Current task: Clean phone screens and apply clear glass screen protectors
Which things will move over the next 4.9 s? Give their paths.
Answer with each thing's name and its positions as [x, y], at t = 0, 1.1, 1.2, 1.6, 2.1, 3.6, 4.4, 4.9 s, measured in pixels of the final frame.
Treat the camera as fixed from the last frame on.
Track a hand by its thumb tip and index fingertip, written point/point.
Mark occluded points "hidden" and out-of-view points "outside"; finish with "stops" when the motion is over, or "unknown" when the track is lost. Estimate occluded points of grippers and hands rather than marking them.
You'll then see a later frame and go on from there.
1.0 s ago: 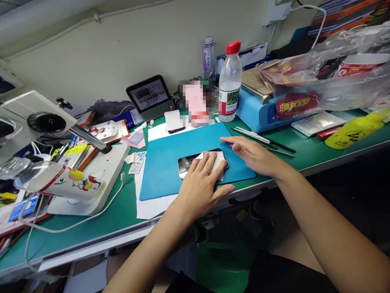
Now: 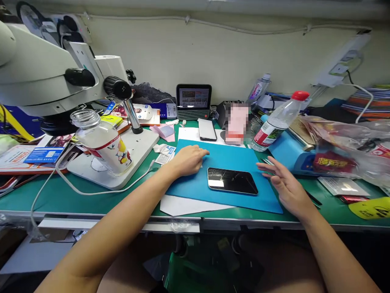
clear glass screen protector: [232, 181] [221, 180] [220, 182] [220, 181] [218, 180] [218, 181] [221, 172] [228, 166]
left hand: [203, 161]/[208, 159] [213, 189]/[207, 173] [213, 189]/[207, 173] [213, 190]/[206, 173] [212, 193]/[204, 172] [211, 193]/[206, 171] [216, 189]/[216, 167] [218, 174]/[212, 175]
right hand: [272, 176]/[266, 158] [212, 171]/[207, 171] [212, 171]/[207, 171] [211, 171]/[207, 171] [211, 166]/[209, 172] [212, 164]/[209, 169] [220, 157]/[215, 163] [255, 158]/[246, 163]

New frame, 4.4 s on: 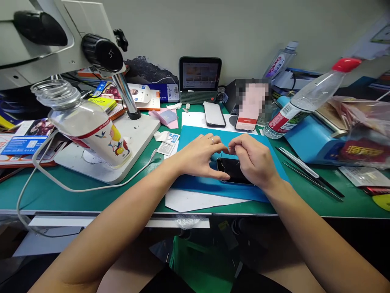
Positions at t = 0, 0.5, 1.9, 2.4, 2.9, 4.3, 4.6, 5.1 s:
white cleaning wipe: hidden hidden [210, 158] [206, 156] [233, 165] [274, 171] [274, 175] [257, 167]
clear glass screen protector: [235, 160] [241, 152] [235, 145] [235, 149] stops
left hand: [230, 180]/[229, 154] [232, 162]/[224, 163] [218, 147]/[219, 132] [206, 155]/[210, 152] [229, 172]/[231, 170] [306, 218]/[276, 174] [311, 229]/[277, 180] [287, 210]/[259, 171]
right hand: [236, 143]/[229, 150] [281, 144]/[264, 149] [268, 143]/[257, 135] [270, 142]/[259, 141] [271, 149]/[260, 150] stops

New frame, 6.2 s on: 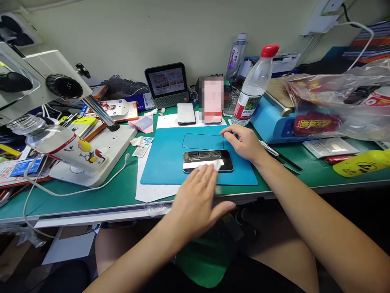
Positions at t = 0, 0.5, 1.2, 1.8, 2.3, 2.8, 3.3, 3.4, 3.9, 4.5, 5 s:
white cleaning wipe: [214, 164] [216, 163] [191, 162] [224, 149] [183, 154] [194, 165] [217, 162] [194, 159] [211, 147] [194, 157] [208, 153]
left hand: [235, 203]/[217, 168] [236, 195]/[222, 166] [200, 185]/[194, 163] [252, 174]/[230, 150] [190, 174]/[188, 158] [204, 197]/[203, 171] [243, 205]/[220, 165] [219, 193]/[201, 163] [242, 170]/[216, 144] [216, 187]/[199, 160] [233, 173]/[211, 151]

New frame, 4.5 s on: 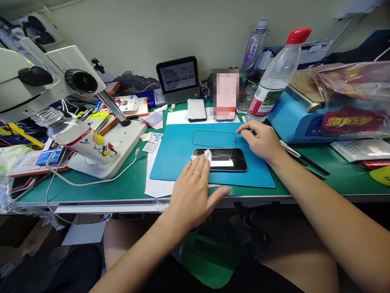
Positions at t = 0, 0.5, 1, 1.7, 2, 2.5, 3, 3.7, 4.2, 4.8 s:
white cleaning wipe: [205, 155] [220, 151] [227, 150] [203, 163] [241, 163] [202, 166] [242, 162] [202, 168] [196, 165] [199, 169]
left hand: [229, 188]/[210, 159] [248, 174]/[223, 150] [250, 170]/[230, 149] [222, 196]/[210, 165] [284, 206]/[248, 163] [216, 183]/[201, 159] [274, 186]/[239, 151] [210, 183]/[201, 162] [200, 179]/[196, 161] [204, 180]/[198, 162]

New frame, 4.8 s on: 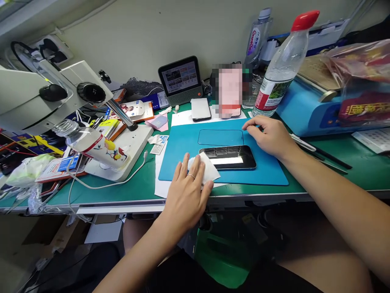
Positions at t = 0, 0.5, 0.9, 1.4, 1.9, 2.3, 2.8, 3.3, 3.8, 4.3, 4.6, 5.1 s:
white cleaning wipe: [206, 168] [218, 162] [250, 166] [229, 156] [255, 169] [236, 156] [236, 165] [241, 160] [221, 160] [251, 158] [254, 162] [249, 159]
left hand: [212, 180]/[205, 161] [228, 178]/[216, 156] [270, 193]/[249, 158] [245, 172]/[227, 148] [283, 200]/[251, 159] [256, 172]/[232, 147] [264, 196]/[238, 160] [266, 182]/[238, 152] [241, 180]/[220, 153] [287, 183]/[249, 149] [292, 191]/[255, 153] [281, 182]/[247, 150]

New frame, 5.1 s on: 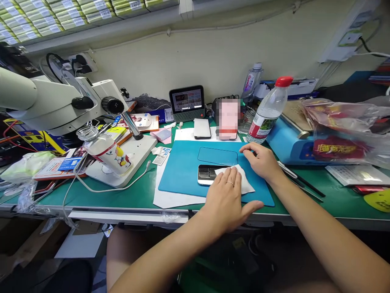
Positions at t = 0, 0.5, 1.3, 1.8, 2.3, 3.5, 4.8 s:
white cleaning wipe: [240, 179] [228, 180] [210, 183] [241, 183] [211, 180] [213, 174] [223, 185]
left hand: [265, 202]/[239, 171] [250, 206]/[230, 173] [223, 200]/[209, 174] [264, 205]/[245, 174] [221, 195]/[210, 172] [231, 189]/[213, 166] [239, 211]/[220, 178]

